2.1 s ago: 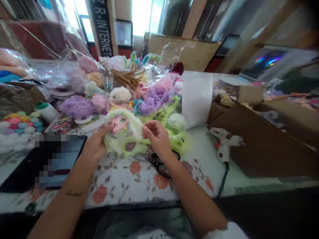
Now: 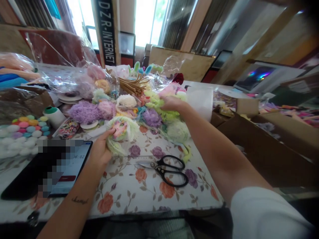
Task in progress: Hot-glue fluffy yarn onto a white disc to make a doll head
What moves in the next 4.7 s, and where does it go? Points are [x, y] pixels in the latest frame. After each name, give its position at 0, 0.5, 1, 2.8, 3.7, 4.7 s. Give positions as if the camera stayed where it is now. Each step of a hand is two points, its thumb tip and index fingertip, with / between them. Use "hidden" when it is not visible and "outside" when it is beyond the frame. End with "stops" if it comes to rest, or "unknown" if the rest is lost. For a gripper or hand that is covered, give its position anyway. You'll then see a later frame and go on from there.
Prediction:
doll head with green yarn hair: [122, 129] [120, 130] [121, 132] [131, 144] hidden [135, 143]
fluffy lime green yarn bundle: [160, 106] [169, 109] stops
black scissors: [164, 169] [164, 169] [159, 168] [207, 162] stops
short lime green pipe cleaner: [187, 154] [187, 154] [187, 154] [168, 147] [147, 150] [143, 149]
left hand: [116, 131]/[117, 123] [114, 130]/[114, 122] [117, 132]/[117, 125] [126, 138]/[120, 130] [144, 152]/[145, 151] [139, 142]/[138, 142]
right hand: [161, 105]/[161, 100] [167, 159]/[167, 157] [167, 174]/[164, 167] [170, 144]/[170, 148] [152, 143]/[152, 144] [154, 147]/[153, 150]

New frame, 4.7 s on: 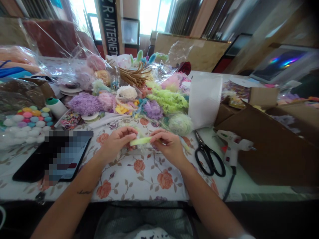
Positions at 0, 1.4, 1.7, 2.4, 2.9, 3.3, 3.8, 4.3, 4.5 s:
doll head with green yarn hair: [134, 135] [132, 135] [130, 132] [137, 124] [142, 128] [142, 131] stops
short lime green pipe cleaner: [141, 141] [144, 143] [149, 143] [166, 141] stops
left hand: [137, 133]/[137, 133] [130, 133]/[123, 124] [128, 128]/[119, 121] [143, 146]/[150, 143] [131, 126]/[124, 127] [137, 136]/[139, 125] [137, 134]/[137, 123] [134, 129]/[135, 121] [132, 127]/[135, 123]
right hand: [152, 139]/[151, 142] [145, 139]/[144, 141] [140, 141]/[138, 138] [143, 126]/[143, 130] [147, 137]/[145, 128] [146, 141]/[145, 129] [145, 140]/[148, 126] [149, 132]/[149, 126] [150, 131]/[149, 126]

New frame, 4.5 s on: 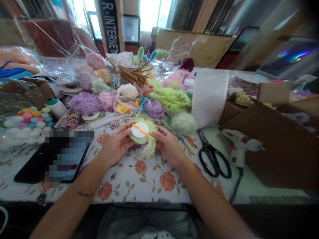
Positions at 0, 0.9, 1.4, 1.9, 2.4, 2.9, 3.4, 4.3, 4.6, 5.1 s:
doll head with green yarn hair: [142, 132] [143, 130] [143, 130] [128, 128] [132, 136] [130, 137] [128, 139] stops
blue and yellow pipe cleaner: hidden hidden hidden hidden [140, 115] [143, 97] [150, 101] [142, 135] [140, 132] [138, 129]
left hand: [133, 128]/[136, 122] [144, 144]/[136, 119] [140, 134]/[135, 119] [126, 124]/[122, 117] [133, 133]/[131, 124] [126, 129]/[123, 125] [126, 127]/[129, 125] [136, 136]/[136, 133] [126, 125]/[124, 126] [123, 124]/[124, 122]
right hand: [151, 131]/[151, 126] [149, 139]/[151, 122] [149, 138]/[150, 124] [144, 137]/[142, 132] [142, 118]/[139, 118] [147, 98]/[149, 99] [153, 103]/[160, 104] [145, 130]/[145, 129] [146, 129]/[143, 134] [145, 133]/[146, 137]

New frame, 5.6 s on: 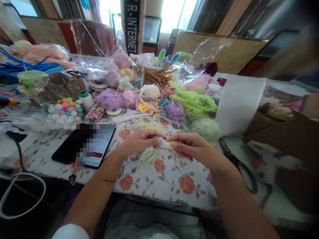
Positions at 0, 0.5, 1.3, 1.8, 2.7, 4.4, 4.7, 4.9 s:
blue and yellow pipe cleaner: [166, 143] [172, 143] [171, 133] [173, 131] [176, 136] stops
white charging cable: [22, 193] [22, 193] [22, 193] [22, 193] [17, 195] outside outside outside
left hand: [163, 141]/[167, 140] [157, 139]/[157, 135] [150, 125]/[154, 122] [158, 128]/[159, 134] [38, 211]/[43, 213] unknown
right hand: [170, 143]/[164, 143] [178, 150]/[169, 145] [178, 134]/[178, 133] [185, 134]/[183, 134] [175, 144]/[172, 140] outside [144, 238]/outside [170, 232]/outside

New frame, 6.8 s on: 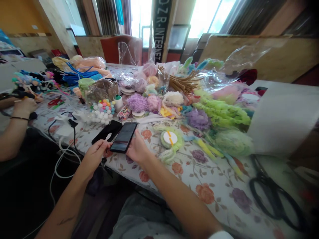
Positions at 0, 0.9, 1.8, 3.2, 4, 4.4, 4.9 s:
white charging cable: [102, 146] [128, 153] [127, 167] [123, 169] [100, 179] [103, 179] [106, 173]
smartphone with lit screen: [124, 137] [138, 130] [139, 128] [132, 132] [123, 140] [123, 136] [125, 136]
left hand: [110, 141]/[109, 148] [132, 150]/[133, 153] [135, 149]/[136, 154] [129, 155]/[131, 161] [115, 155]/[114, 162] [116, 151]/[114, 157] [111, 153]/[109, 154]
right hand: [136, 130]/[120, 132] [149, 127]/[133, 124] [150, 126]/[131, 126] [145, 130]/[123, 133] [131, 133]/[120, 134] [127, 136]/[125, 145] [128, 143]/[128, 146]

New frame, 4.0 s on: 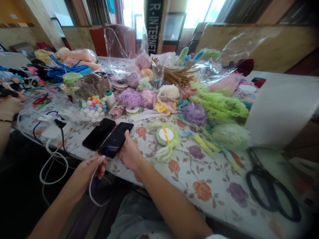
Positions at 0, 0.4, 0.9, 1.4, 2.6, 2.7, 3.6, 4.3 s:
doll head with green yarn hair: [166, 135] [166, 135] [166, 135] [166, 135] [183, 132] [177, 138] [172, 139] [179, 133]
fluffy lime green yarn bundle: [221, 106] [221, 106] [221, 106] [221, 106] [221, 106] [221, 106] [223, 87] [231, 103]
white charging cable: [92, 183] [97, 182] [99, 175] [100, 165] [100, 165] [100, 165] hidden hidden
smartphone with lit screen: [116, 139] [116, 135] [118, 135] [120, 132] stops
left hand: [107, 156]/[107, 163] [109, 151]/[108, 157] [103, 154]/[102, 154] [158, 130]/[153, 142] [179, 127]/[171, 121] [175, 132]/[168, 125] [167, 131]/[165, 130] [175, 110]/[171, 109]
right hand: [125, 131]/[112, 133] [120, 135]/[119, 144] [121, 142]/[122, 145] [185, 131]/[180, 137] [205, 127]/[196, 123] unknown

